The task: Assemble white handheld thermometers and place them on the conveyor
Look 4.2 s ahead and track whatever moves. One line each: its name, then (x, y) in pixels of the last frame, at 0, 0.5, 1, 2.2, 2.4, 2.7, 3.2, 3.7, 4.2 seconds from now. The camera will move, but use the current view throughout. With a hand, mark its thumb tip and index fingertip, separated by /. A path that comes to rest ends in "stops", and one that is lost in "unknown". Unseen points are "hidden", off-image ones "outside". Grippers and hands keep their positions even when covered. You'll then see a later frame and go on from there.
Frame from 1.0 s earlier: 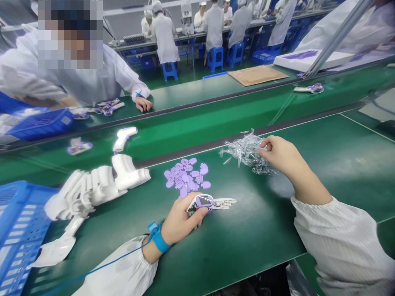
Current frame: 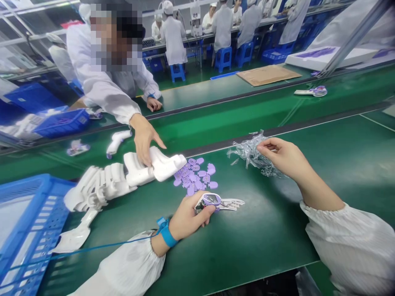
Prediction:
right hand: (258, 147)/(259, 149) (265, 142)/(257, 149) (266, 146)/(265, 146) (267, 138)/(265, 137) (267, 137)/(266, 150) (266, 139)/(271, 136) (263, 141)/(267, 141) (261, 143)/(267, 150) (274, 136)/(273, 134)

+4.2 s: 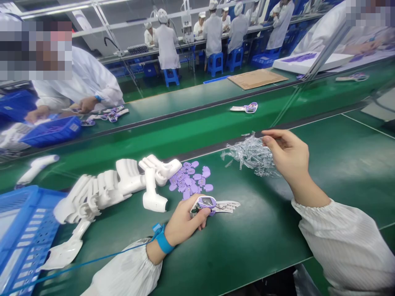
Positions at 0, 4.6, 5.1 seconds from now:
white and purple thermometer body: (212, 205) hidden (190, 197)
white thermometer shell half: hidden (85, 215) (209, 186)
right hand: (263, 137)/(262, 135) (111, 201)/(113, 191) (219, 186)/(211, 173)

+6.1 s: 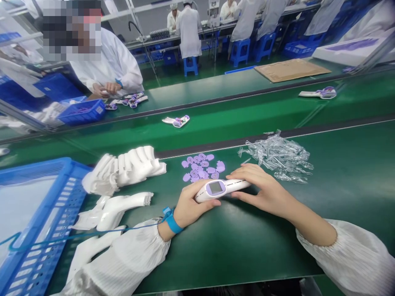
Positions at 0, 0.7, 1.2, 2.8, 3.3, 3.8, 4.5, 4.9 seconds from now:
white and purple thermometer body: (221, 187) (225, 195) (224, 194) (233, 176) hidden hidden (198, 170) (169, 142)
white thermometer shell half: (223, 192) (226, 201) (224, 201) (238, 175) hidden hidden (201, 168) (171, 146)
left hand: (223, 203)/(219, 185) (226, 211)/(231, 185) (229, 214)/(228, 184) (204, 149)/(243, 174) unknown
right hand: (229, 198)/(224, 181) (232, 205)/(228, 192) (233, 204)/(229, 189) (220, 250)/(194, 255) unknown

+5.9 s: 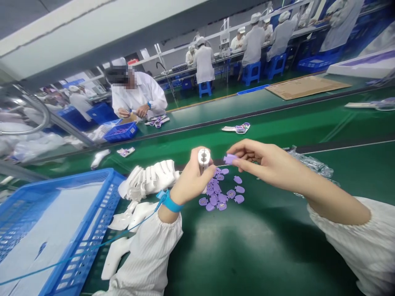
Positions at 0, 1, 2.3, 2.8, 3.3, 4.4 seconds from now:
white and purple thermometer body: (204, 163) (215, 176) (228, 171) (230, 153) (225, 168) (248, 195)
white thermometer shell half: (206, 164) (214, 177) (230, 171) (232, 156) (228, 169) (250, 193)
purple oval battery cover: (231, 159) (222, 174) hidden hidden hidden (287, 221)
left hand: (214, 165)/(210, 153) (232, 182)/(227, 169) (220, 172)/(224, 164) (218, 169)/(209, 137) (225, 174)/(218, 162) (221, 197)/(221, 169)
right hand: (229, 161)/(227, 158) (226, 176)/(217, 170) (222, 172)/(222, 169) (231, 154)/(229, 151) (226, 173)/(221, 164) (228, 180)/(230, 205)

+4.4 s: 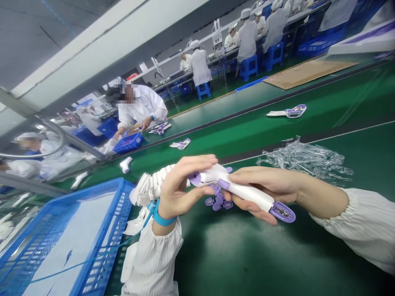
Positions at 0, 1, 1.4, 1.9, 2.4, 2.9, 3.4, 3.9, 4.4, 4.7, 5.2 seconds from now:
white and purple thermometer body: (231, 187) (229, 187) (220, 180) (208, 171) (185, 142) stops
white thermometer shell half: (233, 186) (230, 185) (221, 178) (210, 169) (185, 142) stops
purple oval battery cover: (283, 211) (280, 208) (268, 197) (252, 192) hidden hidden hidden hidden hidden hidden hidden
white and purple thermometer body: (289, 112) (289, 112) (289, 112) (289, 112) (289, 112) (213, 128) (185, 182) (201, 173) hidden (235, 177) (239, 176)
clear plastic film strip: hidden hidden hidden hidden hidden hidden hidden (226, 167) (258, 149) (291, 143) (292, 144)
left hand: (218, 194)/(213, 167) (215, 183)/(204, 160) (203, 175)/(195, 158) (198, 163)/(194, 153) (171, 160)/(178, 154) (222, 184)/(220, 192) (203, 157)/(207, 164) (219, 171)/(217, 163) (214, 166)/(213, 161) (218, 169)/(215, 165) (219, 171)/(215, 165)
right hand: (225, 178)/(229, 201) (220, 173)/(222, 204) (227, 179)/(230, 202) (220, 170)/(230, 188) (220, 136)/(223, 131) (231, 131)/(226, 130) (245, 166)/(228, 184) (225, 165)/(229, 168) (271, 148)/(275, 150) (297, 161)/(301, 157) (300, 155)/(294, 151)

